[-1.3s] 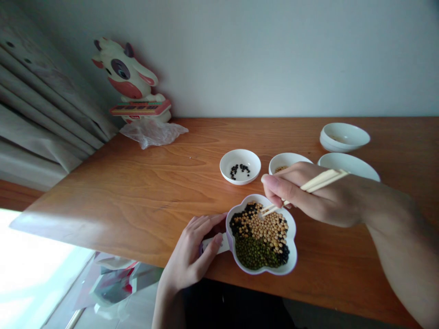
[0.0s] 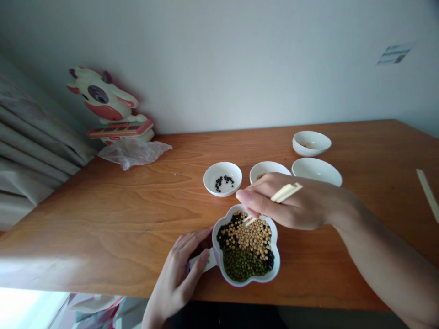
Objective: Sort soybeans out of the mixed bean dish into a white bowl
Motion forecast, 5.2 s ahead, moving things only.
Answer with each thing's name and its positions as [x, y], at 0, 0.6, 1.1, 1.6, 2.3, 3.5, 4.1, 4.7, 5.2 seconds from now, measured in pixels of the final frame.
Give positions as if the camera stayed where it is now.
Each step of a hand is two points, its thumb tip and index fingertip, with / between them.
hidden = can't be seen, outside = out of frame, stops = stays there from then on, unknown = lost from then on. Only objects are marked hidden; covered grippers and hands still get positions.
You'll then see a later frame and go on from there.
pair of wooden chopsticks: [276, 200] [263, 204] [332, 158] [339, 145] [271, 203] [264, 204] [263, 205] [266, 203] [262, 206]
right hand: [236, 200]/[261, 221] [228, 204]/[257, 221] [285, 146]/[295, 180] [300, 131]/[305, 164] [236, 203]/[259, 219] [228, 207]/[259, 220] stops

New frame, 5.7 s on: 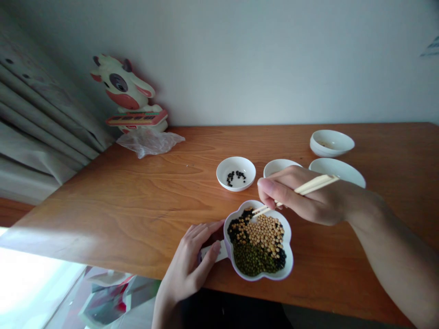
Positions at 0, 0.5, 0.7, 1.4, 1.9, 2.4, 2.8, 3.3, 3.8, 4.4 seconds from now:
pair of wooden chopsticks: [298, 193] [293, 148] [312, 159] [299, 194] [303, 192] [302, 204] [293, 205] [300, 198] [298, 199] [291, 202]
right hand: [259, 187]/[279, 211] [269, 125]/[270, 164] [285, 135]/[283, 174] [262, 189]/[280, 212] [263, 186]/[289, 210] [260, 199]/[286, 221] [255, 203]/[278, 224] [262, 194]/[285, 218] [260, 195]/[279, 220] [257, 200]/[272, 219]

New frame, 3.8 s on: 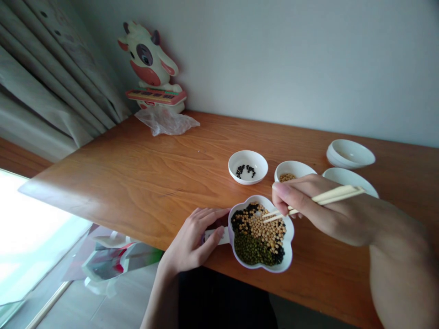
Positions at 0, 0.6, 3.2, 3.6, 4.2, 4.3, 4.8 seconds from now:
pair of wooden chopsticks: [313, 202] [304, 204] [315, 197] [376, 172] [394, 180] [369, 190] [304, 205]
right hand: [276, 191]/[287, 218] [271, 196]/[279, 216] [280, 184]/[297, 211] [369, 147]/[355, 180] [338, 155]/[336, 198] [313, 170]/[319, 208] [268, 193]/[295, 220]

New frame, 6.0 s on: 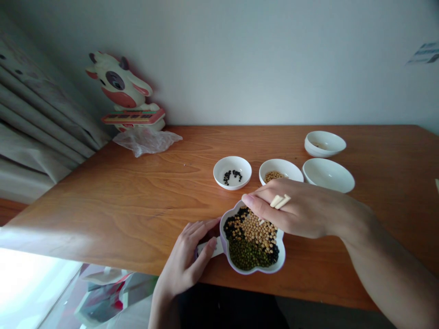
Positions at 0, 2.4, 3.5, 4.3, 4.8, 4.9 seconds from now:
pair of wooden chopsticks: [274, 207] [282, 198] stops
right hand: [242, 202]/[278, 220] [249, 193]/[274, 217] stops

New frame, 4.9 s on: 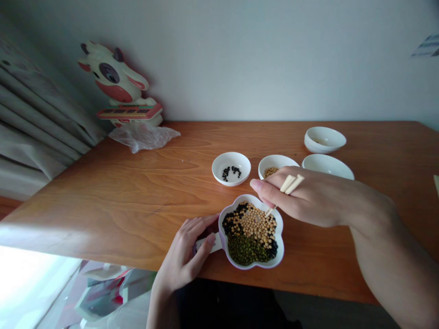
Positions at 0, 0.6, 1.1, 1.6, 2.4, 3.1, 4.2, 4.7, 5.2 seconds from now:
pair of wooden chopsticks: [285, 192] [283, 191] [292, 189] [288, 191] [282, 203] [285, 209] [297, 208] [293, 192] [301, 198]
right hand: [252, 188]/[279, 211] [250, 186]/[281, 211] [252, 183]/[280, 210] [250, 186]/[281, 212] [242, 203]/[285, 220] [243, 217]/[273, 228] [301, 187]/[300, 210] [292, 195]/[292, 192] [305, 190]/[296, 199]

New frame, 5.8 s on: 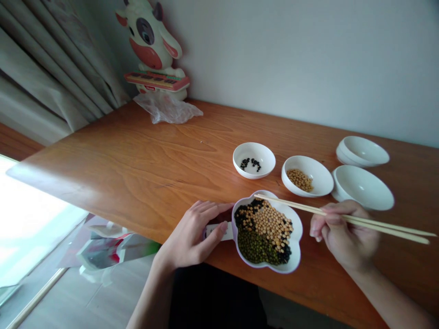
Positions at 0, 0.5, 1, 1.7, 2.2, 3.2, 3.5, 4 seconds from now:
pair of wooden chopsticks: [342, 218] [337, 221] [336, 231] [311, 238] [323, 234] [320, 234] [319, 233] [315, 233]
right hand: [324, 213]/[325, 214] [336, 213]/[318, 217] [343, 221]/[310, 223] [305, 233]/[295, 243] [358, 217]/[307, 237] [361, 221]/[308, 239] [364, 221]/[308, 238] [347, 222]/[303, 238]

